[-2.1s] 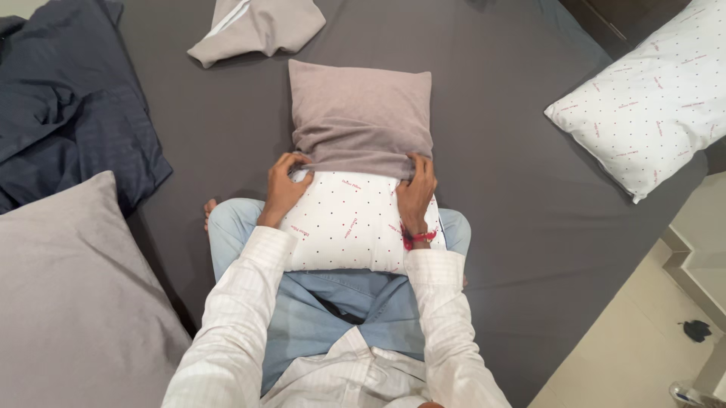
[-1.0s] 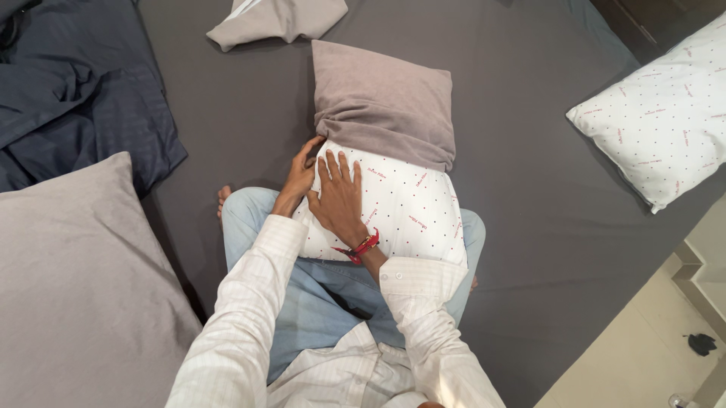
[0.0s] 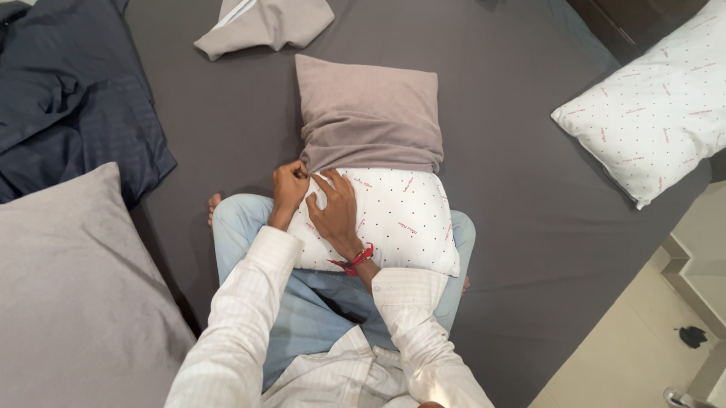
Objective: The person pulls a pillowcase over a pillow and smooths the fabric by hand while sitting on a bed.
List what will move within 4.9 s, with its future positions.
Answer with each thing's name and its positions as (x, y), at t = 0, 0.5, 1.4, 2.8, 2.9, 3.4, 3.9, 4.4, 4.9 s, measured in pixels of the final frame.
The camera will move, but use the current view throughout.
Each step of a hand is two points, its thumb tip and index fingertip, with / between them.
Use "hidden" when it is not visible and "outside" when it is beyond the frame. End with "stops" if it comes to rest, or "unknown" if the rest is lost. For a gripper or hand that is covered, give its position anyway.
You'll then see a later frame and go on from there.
white dotted pillow: (378, 218) (374, 213) (363, 215) (364, 222) stops
left hand: (307, 171)/(305, 172) (309, 177)/(308, 173) (383, 174)/(383, 170) (385, 192)/(384, 173) (390, 184)/(383, 165) (351, 169)/(340, 166) (339, 161)/(331, 161) (323, 149)/(321, 145) (322, 143)/(318, 149)
right hand: (312, 194)/(313, 174) (323, 179)/(324, 164) (428, 168)/(441, 150) (397, 192)/(396, 162) (396, 186)/(397, 165) (405, 178)/(409, 155) (413, 169)/(414, 166) (426, 153)/(427, 152) (437, 158)/(435, 159)

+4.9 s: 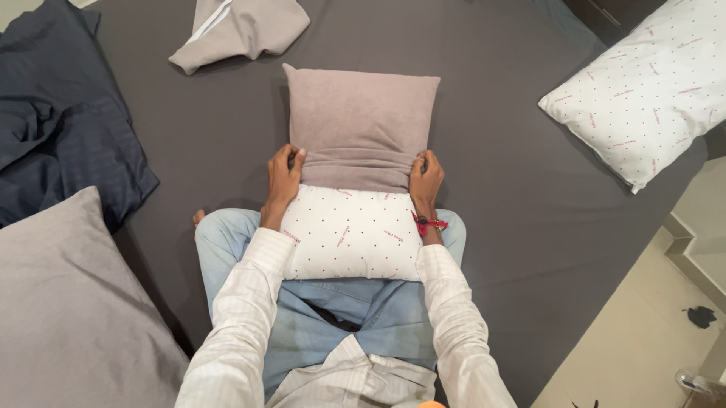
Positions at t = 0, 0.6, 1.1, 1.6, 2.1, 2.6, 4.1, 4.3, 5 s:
taupe pillowcase: (360, 130) (363, 129) (362, 127) (348, 83) (341, 105) (355, 120) (345, 105) (348, 101) (354, 102)
white dotted pillow: (352, 230) (348, 229) (348, 225) (348, 192) (344, 183) (350, 195) (348, 187) (353, 186) (348, 192)
left hand: (302, 150)/(299, 156) (298, 147)/(299, 152) (293, 152)/(295, 158) (303, 134)/(275, 111) (326, 151)/(333, 131) (294, 149)/(294, 137) (338, 154)/(334, 146) (338, 155)/(332, 151) (319, 157)/(315, 144)
right hand: (422, 158)/(420, 159) (420, 166)/(420, 172) (415, 166)/(423, 169) (412, 141)/(422, 128) (329, 225)/(331, 178) (311, 197)/(310, 167) (354, 154)/(355, 139) (383, 145)/(378, 124) (414, 168)/(424, 137)

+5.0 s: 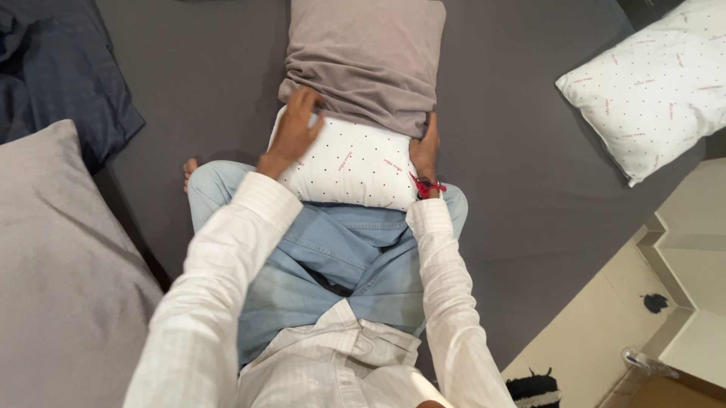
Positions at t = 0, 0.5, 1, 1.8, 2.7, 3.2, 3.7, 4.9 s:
white dotted pillow: (347, 159) (346, 157) (354, 159) (361, 163) (358, 169) (354, 168) (350, 171) (338, 175)
left hand: (322, 117)/(318, 102) (287, 113)/(287, 91) (299, 106)/(303, 88) (302, 116)/(297, 109) (283, 133)/(272, 119) (348, 132)/(348, 120) (350, 135)/(347, 128) (270, 135)/(270, 122)
right hand: (416, 141)/(432, 110) (417, 144)/(430, 113) (291, 216)/(300, 144) (301, 181)/(300, 152) (293, 175)/(297, 143) (375, 138)/(381, 111) (415, 146)/(427, 126) (386, 150)/(392, 143)

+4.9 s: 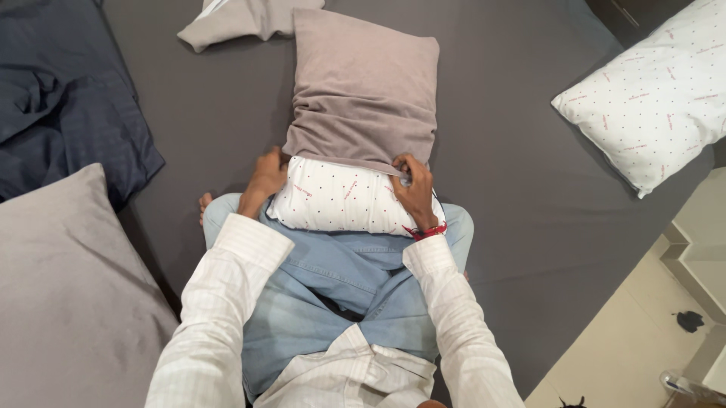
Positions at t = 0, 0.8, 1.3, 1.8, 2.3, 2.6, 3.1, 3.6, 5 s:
taupe pillowcase: (364, 95) (372, 100) (364, 93) (365, 86) (374, 90) (373, 90) (368, 87) (378, 81) (381, 86)
white dotted pillow: (348, 198) (370, 202) (371, 195) (355, 186) (368, 191) (366, 191) (358, 190) (360, 191) (372, 182)
left hand: (284, 166)/(283, 153) (316, 164)/(304, 144) (303, 169)/(297, 167) (334, 168)/(333, 148) (371, 168)/(370, 159) (362, 164)/(358, 155) (314, 145)/(294, 141) (308, 154)/(298, 139) (296, 160)/(300, 140)
right hand: (391, 172)/(397, 165) (309, 220)/(300, 191) (301, 208)/(306, 170) (370, 176)/(364, 155) (428, 166)/(438, 150) (427, 167)/(428, 150) (425, 168)/(429, 153) (421, 170)/(433, 145) (336, 193)/(334, 165)

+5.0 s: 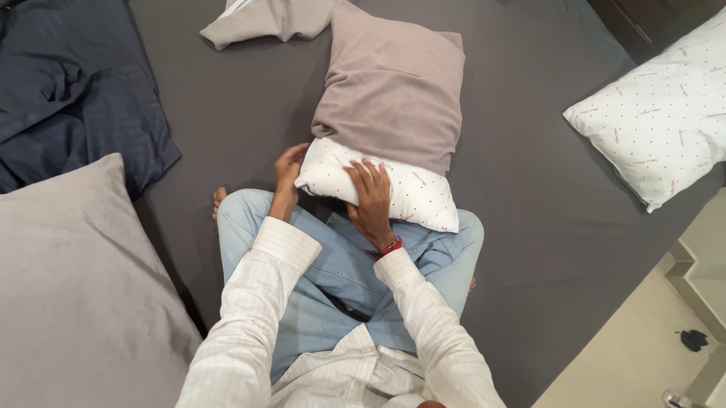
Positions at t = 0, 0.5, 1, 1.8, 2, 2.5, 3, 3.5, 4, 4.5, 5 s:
white dotted pillow: (380, 185) (383, 187) (387, 192) (391, 195) (369, 193) (378, 197) (374, 198) (367, 195) (381, 197) stops
left hand: (304, 160)/(309, 140) (322, 151)/(322, 133) (328, 158)/(319, 153) (317, 173)/(314, 146) (311, 175)/(320, 150) (353, 171)/(351, 162) (408, 199)/(436, 155) (402, 177)/(418, 157) (382, 167)/(386, 126) (348, 149)/(343, 153) (347, 127)/(347, 121)
right hand: (345, 195)/(346, 167) (317, 207)/(311, 165) (325, 198)/(321, 172) (344, 200)/(339, 175) (406, 169)/(407, 144) (444, 178)/(452, 157) (448, 180)/(462, 147) (438, 202)/(439, 168) (433, 178)/(426, 162) (421, 182)/(421, 179) (443, 142)/(444, 138)

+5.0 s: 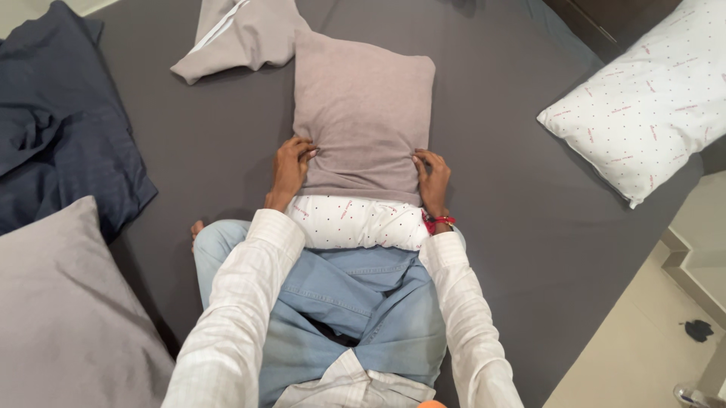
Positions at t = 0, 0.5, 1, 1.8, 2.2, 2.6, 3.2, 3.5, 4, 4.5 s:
taupe pillowcase: (363, 121) (361, 120) (360, 131) (367, 128) (366, 128) (364, 129) (346, 76) (344, 78) (349, 81) (343, 87)
white dotted pillow: (357, 222) (359, 221) (357, 229) (358, 232) (357, 226) (356, 228) (348, 162) (347, 167) (357, 173) (361, 179)
left hand: (316, 151)/(315, 145) (302, 149)/(302, 152) (300, 151)/(301, 155) (329, 165)/(322, 173) (315, 160)/(286, 126) (313, 156)/(299, 133) (281, 156)/(275, 137) (277, 160)/(273, 138) (291, 163)/(288, 143) (296, 172)/(292, 151)
right hand: (415, 156)/(417, 153) (425, 143)/(425, 142) (424, 149)/(419, 152) (391, 170)/(400, 182) (400, 161)/(429, 146) (405, 157)/(429, 136) (375, 183)/(392, 153) (374, 198)/(389, 158) (307, 207)/(294, 181) (305, 204)/(296, 178)

